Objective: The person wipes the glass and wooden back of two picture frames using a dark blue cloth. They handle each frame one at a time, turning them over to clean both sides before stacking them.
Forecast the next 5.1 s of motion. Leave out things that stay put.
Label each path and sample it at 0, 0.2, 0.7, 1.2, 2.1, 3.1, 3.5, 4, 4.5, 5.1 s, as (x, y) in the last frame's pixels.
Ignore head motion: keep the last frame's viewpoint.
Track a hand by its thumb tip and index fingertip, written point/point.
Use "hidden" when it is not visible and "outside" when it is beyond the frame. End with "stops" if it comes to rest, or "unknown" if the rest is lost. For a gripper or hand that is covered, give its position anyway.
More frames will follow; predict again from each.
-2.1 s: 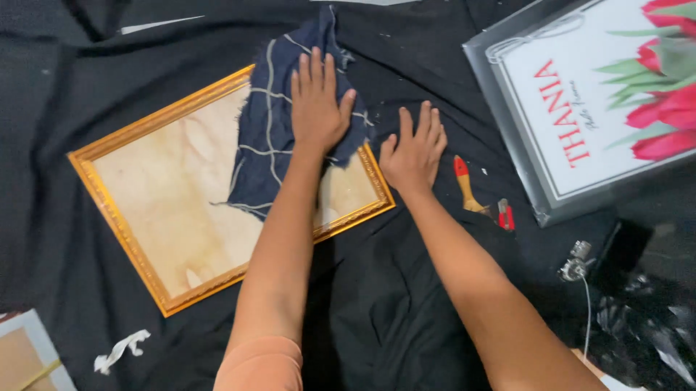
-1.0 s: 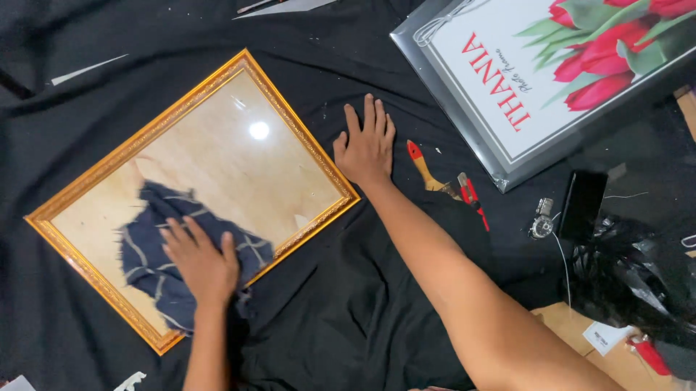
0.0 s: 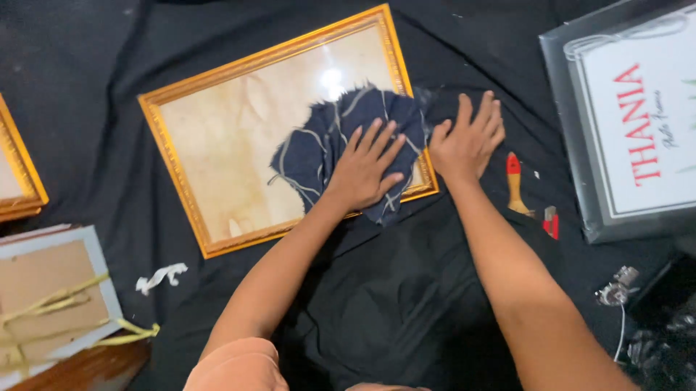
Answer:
dark blue checked cloth: (350, 152) (288, 194) (286, 203) (314, 201) (314, 201) (282, 199) (281, 199) (389, 143) (222, 166) (242, 91)
gold picture frame: (291, 133) (291, 133) (291, 133) (284, 140) (277, 142) (270, 133) stops
left hand: (405, 178)/(405, 136) (316, 203)/(298, 168) (360, 199)/(333, 168) (229, 236)/(192, 235) (213, 238)/(202, 238) (210, 205)/(185, 189) (211, 201)/(186, 184) (204, 202)/(183, 183) (201, 206)/(176, 184) (198, 203)/(173, 185)
right hand: (446, 124)/(464, 94) (449, 124)/(466, 95) (422, 144)/(440, 116) (408, 184)/(429, 167) (417, 173)/(434, 153) (266, 238)/(268, 192) (301, 216)/(280, 183) (387, 179)/(379, 142) (209, 183)/(185, 156) (241, 74)/(237, 44)

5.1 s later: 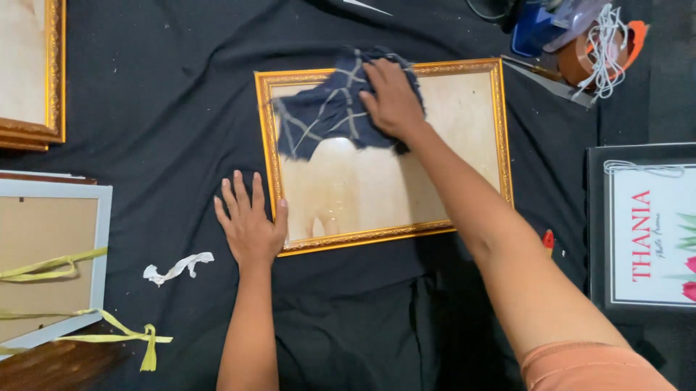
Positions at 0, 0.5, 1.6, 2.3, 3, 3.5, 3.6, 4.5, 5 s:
dark blue checked cloth: (350, 106) (398, 138) (364, 197) (281, 122) (386, 179) (400, 192) (445, 185) (387, 99) (476, 174)
right hand: (361, 92)/(366, 65) (366, 161)/(381, 127) (356, 244)/(345, 216) (283, 130)/(260, 92) (346, 201)/(365, 173) (425, 202)/(434, 165) (463, 190)/(481, 158) (409, 90)/(422, 58) (492, 206)/(496, 178)

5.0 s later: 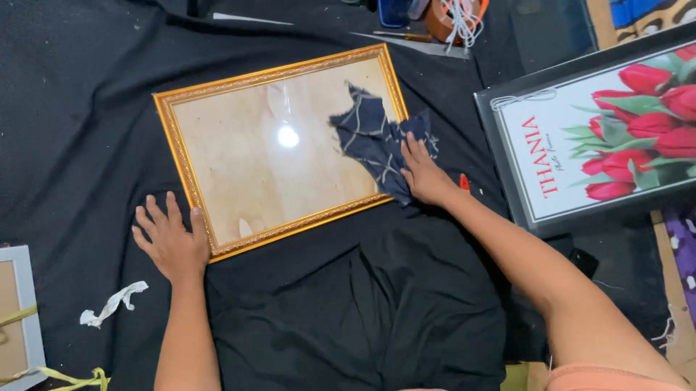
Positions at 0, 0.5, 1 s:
dark blue checked cloth: (383, 143) (423, 181) (509, 150)
gold picture frame: (289, 148) (289, 148) (310, 148)
left hand: (194, 207)/(168, 194) (226, 241)/(190, 226) (243, 253)/(213, 241)
right hand: (404, 168)/(401, 142) (466, 163)/(467, 168) (435, 147)/(460, 113)

